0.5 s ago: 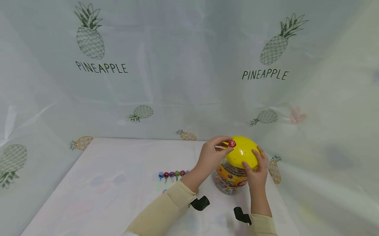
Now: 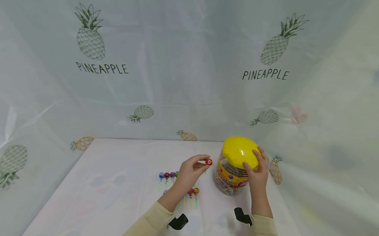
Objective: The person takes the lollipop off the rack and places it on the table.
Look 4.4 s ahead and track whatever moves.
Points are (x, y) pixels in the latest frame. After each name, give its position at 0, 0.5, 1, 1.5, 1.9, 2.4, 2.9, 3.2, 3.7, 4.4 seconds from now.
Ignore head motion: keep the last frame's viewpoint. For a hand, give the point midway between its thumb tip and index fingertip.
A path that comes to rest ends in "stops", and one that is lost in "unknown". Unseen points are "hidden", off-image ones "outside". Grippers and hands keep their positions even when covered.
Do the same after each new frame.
red and orange lollipop with green stick: (208, 163) (192, 170) (177, 179) (162, 187) (156, 191) (159, 192) stops
left hand: (212, 164) (194, 171) (178, 180) (164, 188) (158, 192) (158, 194) (161, 195) (161, 195) (159, 195) (149, 190)

